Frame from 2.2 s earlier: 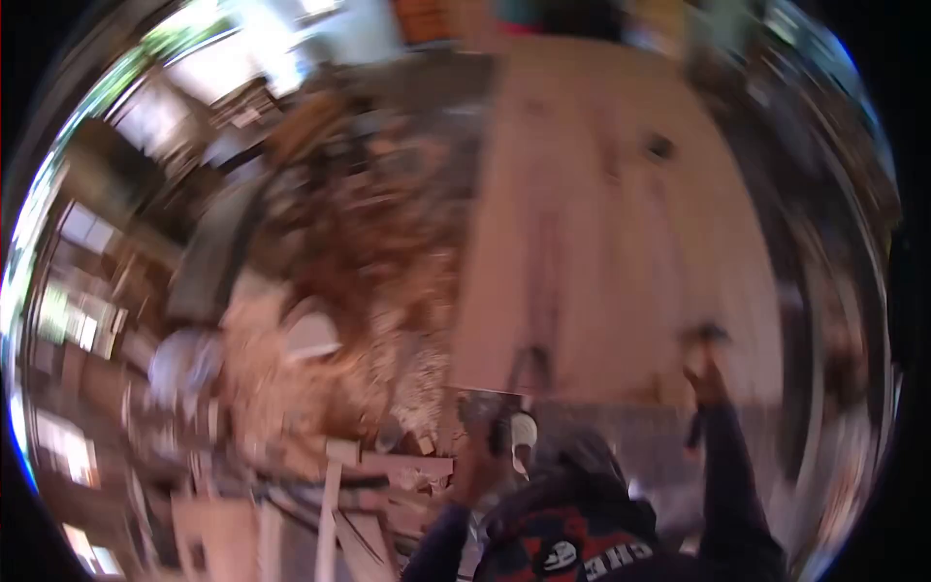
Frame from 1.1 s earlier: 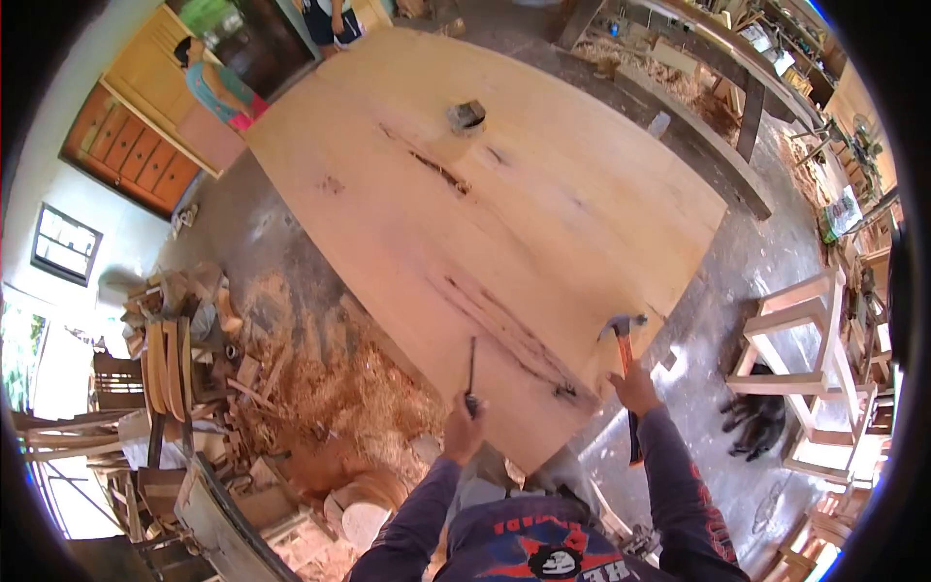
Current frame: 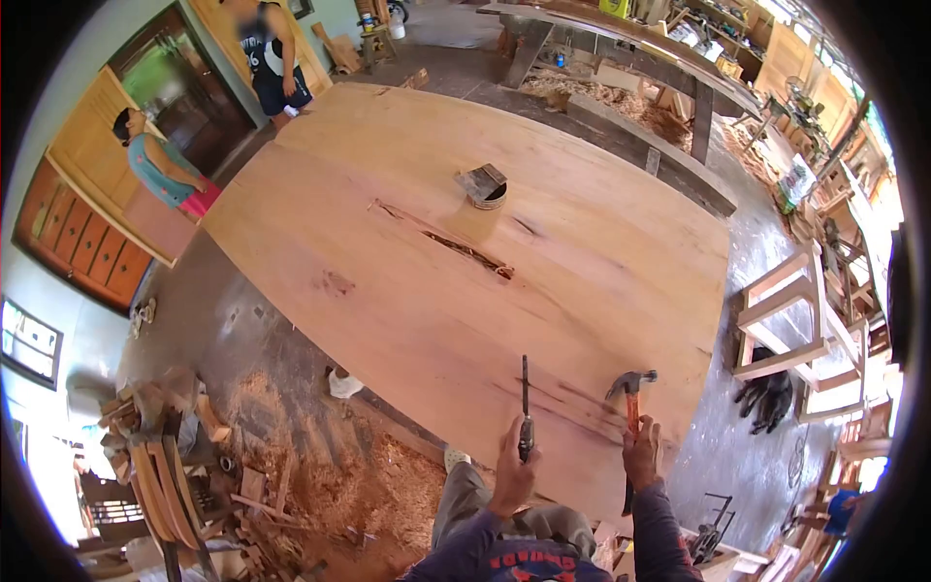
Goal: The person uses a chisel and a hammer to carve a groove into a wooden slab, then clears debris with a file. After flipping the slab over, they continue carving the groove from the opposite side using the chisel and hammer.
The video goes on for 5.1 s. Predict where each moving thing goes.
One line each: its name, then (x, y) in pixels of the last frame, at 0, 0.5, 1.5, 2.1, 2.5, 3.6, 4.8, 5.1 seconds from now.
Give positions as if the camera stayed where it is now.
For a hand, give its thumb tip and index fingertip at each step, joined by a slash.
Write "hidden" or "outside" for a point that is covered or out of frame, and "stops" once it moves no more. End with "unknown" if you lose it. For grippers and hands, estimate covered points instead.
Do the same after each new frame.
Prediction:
chisel with wooden handle: (525, 413) (570, 418) (567, 414) (576, 391) (603, 394) (470, 360) (496, 205) (500, 207)
left hand: (536, 446)/(520, 417) (548, 483)/(545, 419) (504, 230)/(499, 234) (531, 227)/(528, 229) (525, 262)/(517, 267) (449, 396)/(487, 407) (494, 167)/(487, 184) (501, 183)/(507, 187)
right hand: (625, 431)/(639, 420) (559, 426)/(534, 428) (538, 414)/(537, 428) (546, 391)/(550, 405) (580, 396)/(585, 411) (483, 406)/(484, 365) (630, 407)/(651, 412) (629, 406)/(650, 412)

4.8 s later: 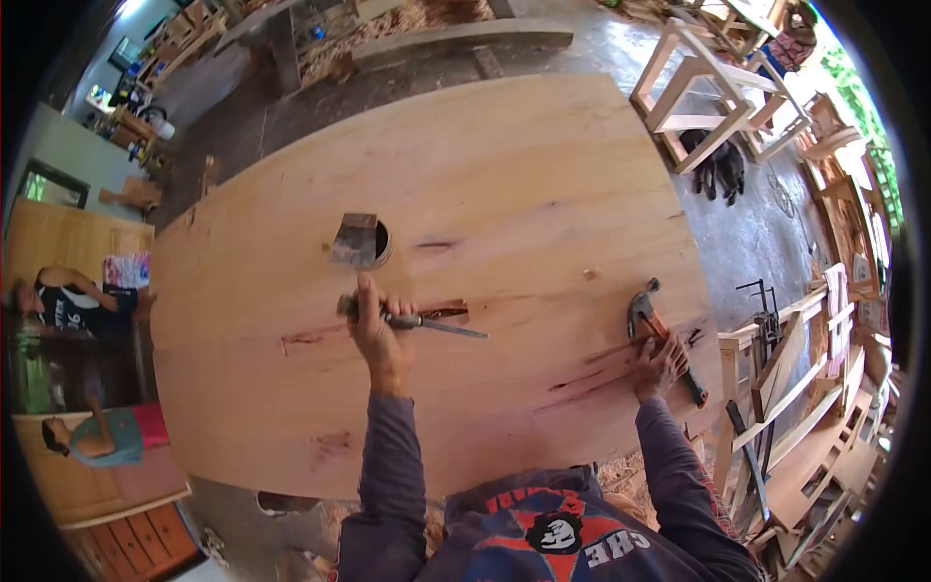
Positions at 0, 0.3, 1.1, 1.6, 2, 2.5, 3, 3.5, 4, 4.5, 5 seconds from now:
claw hammer with orange and black handle: (666, 342) (666, 342) (666, 342) (666, 342) (666, 342) (666, 342) (666, 342) (666, 342) (651, 352) (604, 370) (621, 401)
chisel with wooden handle: (407, 319) (407, 303) (424, 294) (420, 300) (415, 307) (410, 303) (405, 305) (407, 307) (404, 305) stops
left hand: (367, 279)/(376, 303) (385, 279)/(393, 270) (431, 269)/(424, 277) (428, 264)/(426, 284) (408, 271)/(410, 288) (399, 269)/(402, 287) (392, 272)/(399, 290) (397, 273)/(403, 292) (407, 274)/(412, 291) (411, 271)/(414, 290) (415, 270)/(412, 294)
right hand: (654, 341)/(673, 329) (653, 340)/(673, 329) (652, 340)/(672, 329) (653, 341)/(672, 330) (652, 340)/(673, 329) (653, 340)/(673, 329) (652, 341)/(672, 330) (652, 340)/(671, 329) (642, 342)/(650, 339) (584, 367)/(597, 336) (602, 397)/(615, 371)

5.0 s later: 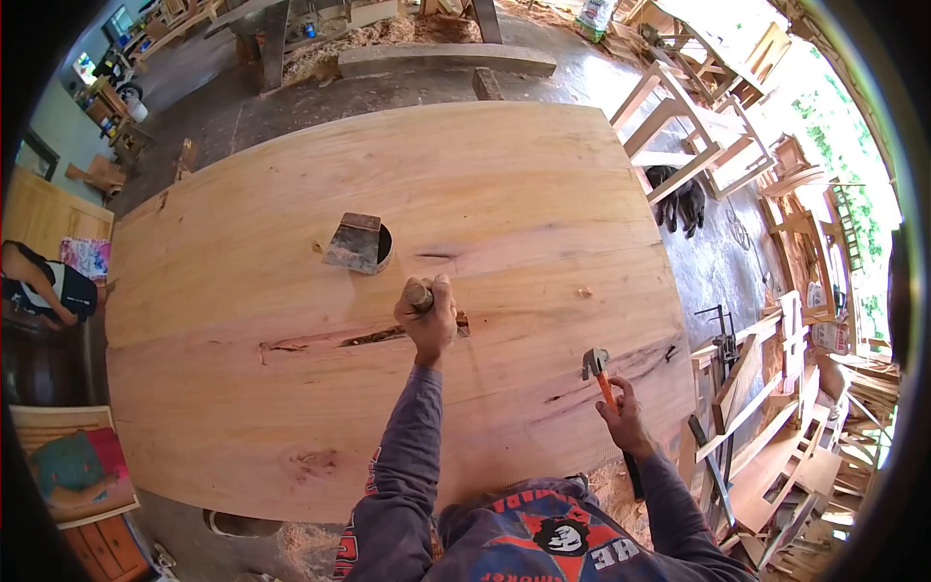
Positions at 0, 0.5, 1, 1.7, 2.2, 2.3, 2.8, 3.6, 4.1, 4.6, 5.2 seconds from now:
claw hammer with orange and black handle: (614, 409) (613, 391) (547, 306) (589, 374) (610, 394) (611, 390) (612, 398) (610, 397) (628, 331) (560, 341) (604, 384)
chisel with wooden handle: (426, 303) (425, 295) (447, 296) (413, 317) (433, 309) (434, 310) (440, 311) (444, 307) (461, 299) (448, 305) (433, 312)
left hand: (441, 275)/(436, 300) (440, 275)/(436, 294) (468, 284)/(457, 282) (398, 284)/(392, 300) (436, 278)/(430, 296) (438, 279)/(434, 297) (448, 280)/(443, 296) (458, 279)/(454, 296) (477, 278)/(471, 297) (477, 292)/(469, 297) (432, 282)/(428, 299)
right hand: (600, 405)/(611, 381) (600, 387)/(608, 353) (529, 326)/(508, 266) (577, 387)/(579, 339) (602, 404)/(603, 367) (604, 402)/(606, 364) (604, 408)/(607, 369) (602, 407)/(606, 367) (611, 351)/(618, 292) (548, 363)/(549, 306) (592, 398)/(598, 354)

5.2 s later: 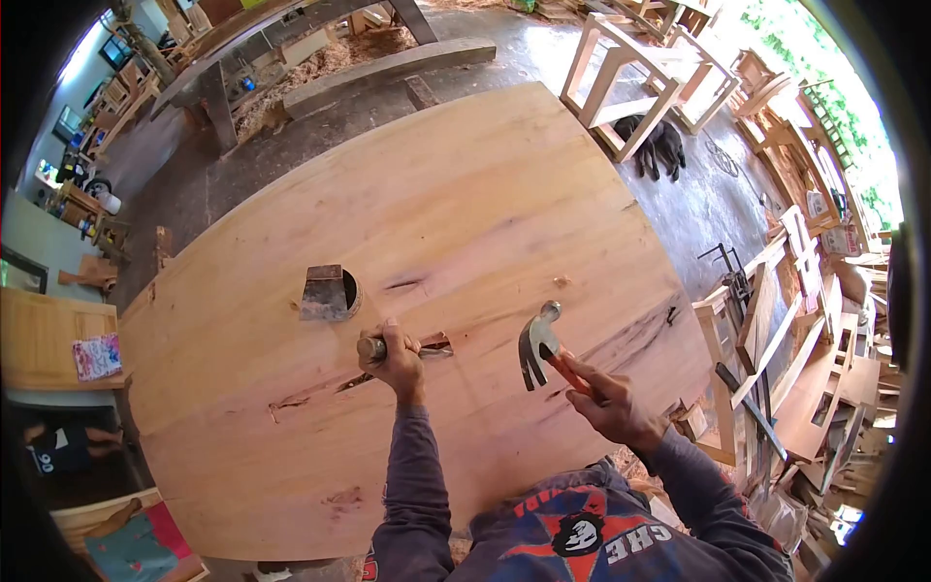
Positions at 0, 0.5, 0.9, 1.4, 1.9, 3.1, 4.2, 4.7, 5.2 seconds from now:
claw hammer with orange and black handle: (582, 383) (585, 385) (586, 386) (587, 385) (589, 385) (560, 376) (564, 373) (563, 369) (518, 361)
left hand: (389, 322)/(389, 338) (399, 320)/(402, 336) (409, 317)/(411, 334) (414, 316)/(417, 335) (419, 319)/(419, 337) (390, 320)/(389, 339) (416, 318)/(417, 336) (423, 318)/(422, 337) (412, 317)/(409, 321)
right hand: (575, 399)/(568, 354) (577, 399)/(573, 356) (580, 402)/(576, 358) (584, 401)/(579, 357) (585, 401)/(579, 355) (554, 392)/(544, 340) (563, 390)/(552, 338) (561, 387)/(549, 332) (523, 376)/(484, 336)

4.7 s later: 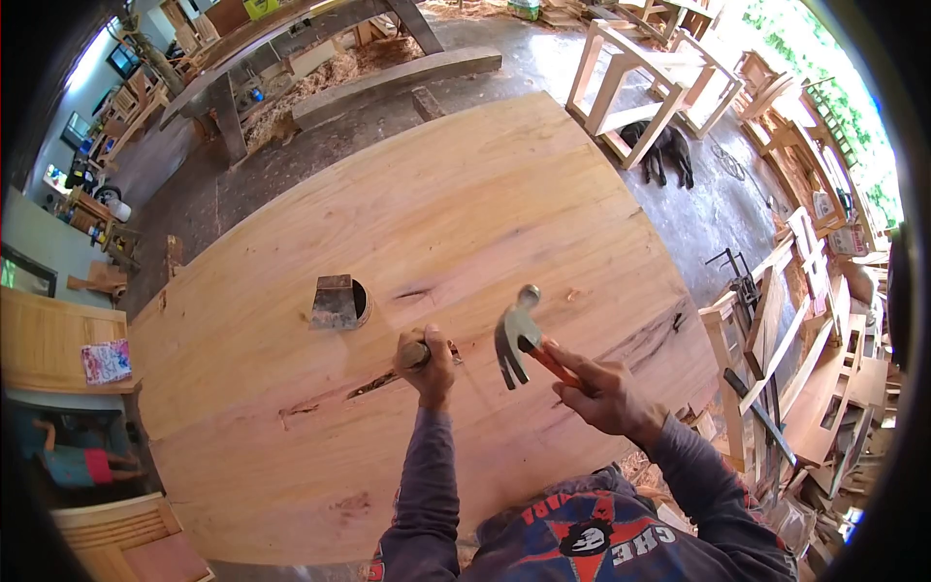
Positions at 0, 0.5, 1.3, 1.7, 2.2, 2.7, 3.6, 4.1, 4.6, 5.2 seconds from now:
claw hammer with orange and black handle: (567, 375) (522, 368) (623, 414) (623, 413) (624, 413) (624, 412) (624, 413) (598, 374) (516, 394) (590, 402)
chisel with wooden handle: (423, 354) (423, 353) (410, 355) (420, 354) (425, 359) (428, 360) (432, 364) (435, 366) (421, 360) (404, 354)
left hand: (431, 327)/(430, 345) (420, 325)/(417, 330) (402, 330)/(409, 350) (413, 331)/(422, 350) (421, 336)/(428, 353) (424, 336)/(430, 352) (433, 340)/(436, 353) (440, 338)/(442, 349) (442, 335)/(443, 344) (410, 325)/(415, 339)
right hand: (565, 393)/(553, 339) (528, 383)/(489, 344) (619, 424)/(624, 388) (619, 423)/(624, 389) (620, 422)/(624, 388) (621, 422)/(624, 387) (621, 422)/(624, 388) (591, 395)/(584, 353) (522, 412)/(480, 387) (583, 421)/(581, 375)

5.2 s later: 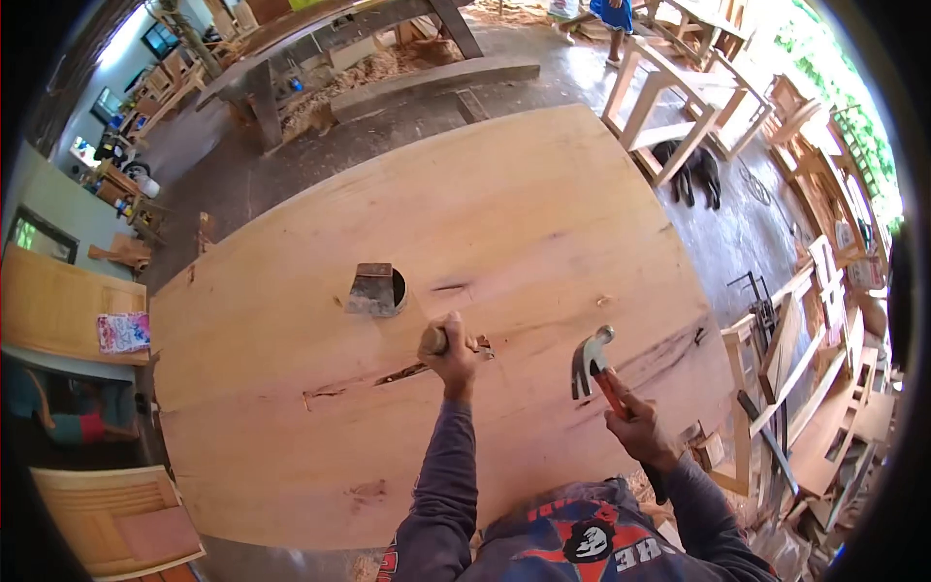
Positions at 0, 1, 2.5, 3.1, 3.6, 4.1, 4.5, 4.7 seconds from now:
claw hammer with orange and black handle: (617, 402) (622, 403) (555, 374) (605, 364) (615, 382) (609, 385) (610, 380) (609, 376)
chisel with wooden handle: (444, 342) (463, 355) hidden (445, 335) (462, 353) (467, 352) stops
left hand: (452, 314)/(456, 328) (471, 329)/(476, 340) (470, 322)/(479, 343) (445, 308)/(450, 329) (468, 327)/(471, 336) (474, 324)/(476, 334) stops
right hand: (608, 420)/(611, 376) (618, 418)/(615, 374) (559, 384)/(517, 354) (607, 386)/(586, 336) (618, 398)/(611, 347) (611, 401)/(601, 349) stops

